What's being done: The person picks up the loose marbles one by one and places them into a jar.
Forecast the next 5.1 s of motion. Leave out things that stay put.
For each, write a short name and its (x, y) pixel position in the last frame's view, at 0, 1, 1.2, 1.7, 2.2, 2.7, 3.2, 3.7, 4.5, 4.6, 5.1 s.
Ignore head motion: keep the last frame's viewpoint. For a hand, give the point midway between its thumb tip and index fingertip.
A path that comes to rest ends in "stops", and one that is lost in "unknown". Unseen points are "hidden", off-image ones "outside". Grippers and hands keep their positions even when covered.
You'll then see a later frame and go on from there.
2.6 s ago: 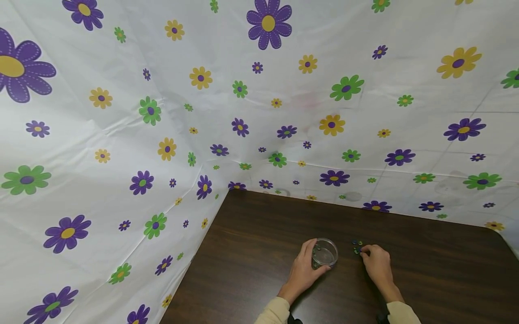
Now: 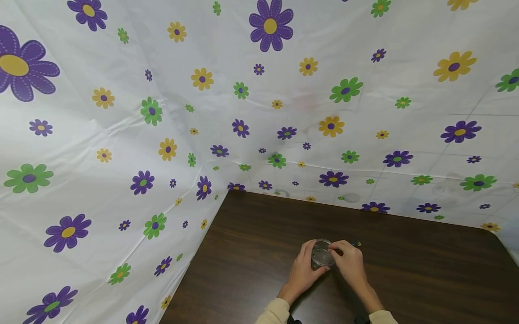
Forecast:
green glass marble: (328, 248) (326, 251) (326, 250) (326, 251) (321, 256) (315, 261) stops
right hand: (334, 250) (332, 253) (332, 254) (332, 254) (337, 251) (349, 249) (356, 248) (362, 251) stops

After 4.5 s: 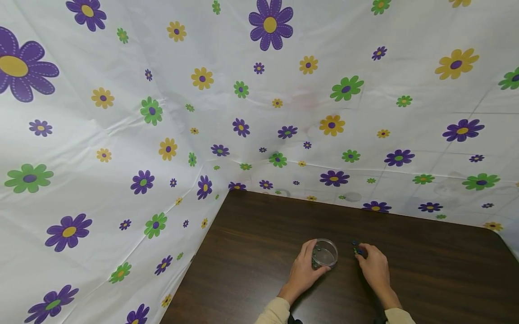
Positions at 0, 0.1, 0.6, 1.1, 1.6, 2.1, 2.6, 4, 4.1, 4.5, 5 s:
bright green glass marble: (356, 252) (356, 252) (356, 252) (353, 252) (338, 302) stops
blue glass marble: (361, 252) (361, 252) (361, 252) (360, 252) (359, 254) (357, 254) (354, 254) (340, 245) (338, 245) (332, 247) (328, 253)
right hand: (364, 253) (364, 253) (364, 252) (363, 255) (363, 257) (363, 257) (360, 257) (345, 247) (343, 248) (337, 248) (336, 249)

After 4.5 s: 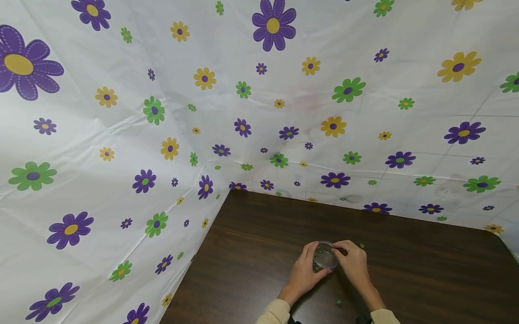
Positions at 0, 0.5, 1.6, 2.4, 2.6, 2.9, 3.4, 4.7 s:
right hand: (337, 249) (336, 249) (352, 247) (362, 250) (360, 250) (358, 251) stops

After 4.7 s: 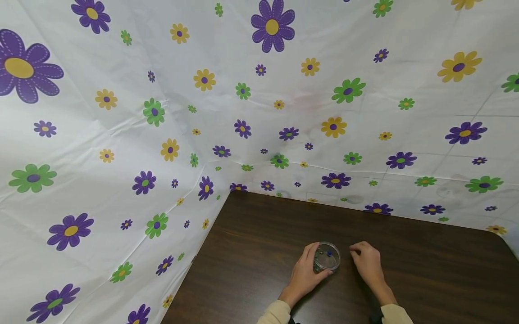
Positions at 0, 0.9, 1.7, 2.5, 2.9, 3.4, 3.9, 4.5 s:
dark glass marble: (350, 249) (336, 245) (331, 248) (328, 250) (328, 250) (328, 250) (332, 253) (332, 253)
right hand: (355, 252) (340, 248) (336, 252) (334, 253) (334, 253) (334, 252) (340, 249) (353, 247)

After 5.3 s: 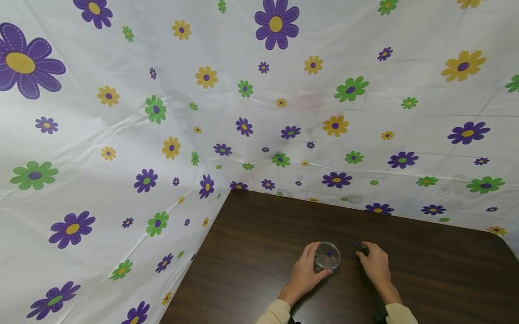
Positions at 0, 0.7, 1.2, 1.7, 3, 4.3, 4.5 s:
yellow-green glass marble: (363, 247) (362, 247) (360, 249) (359, 250) (333, 245) (329, 249) (329, 249)
right hand: (366, 250) (365, 250) (365, 253) (364, 254) (337, 247) (334, 251) (335, 251)

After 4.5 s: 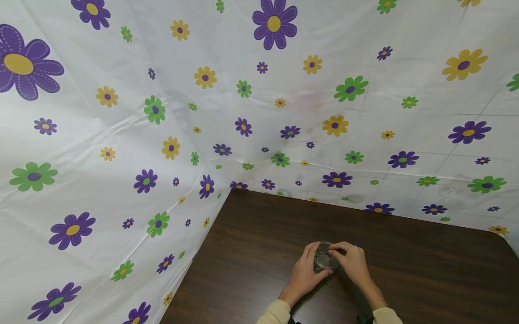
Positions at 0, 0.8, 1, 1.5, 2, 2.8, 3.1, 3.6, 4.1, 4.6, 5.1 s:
right hand: (334, 251) (346, 246) (349, 246) (354, 249) (361, 247) (362, 242) (361, 241) (362, 243) (362, 245) (361, 247) (359, 250)

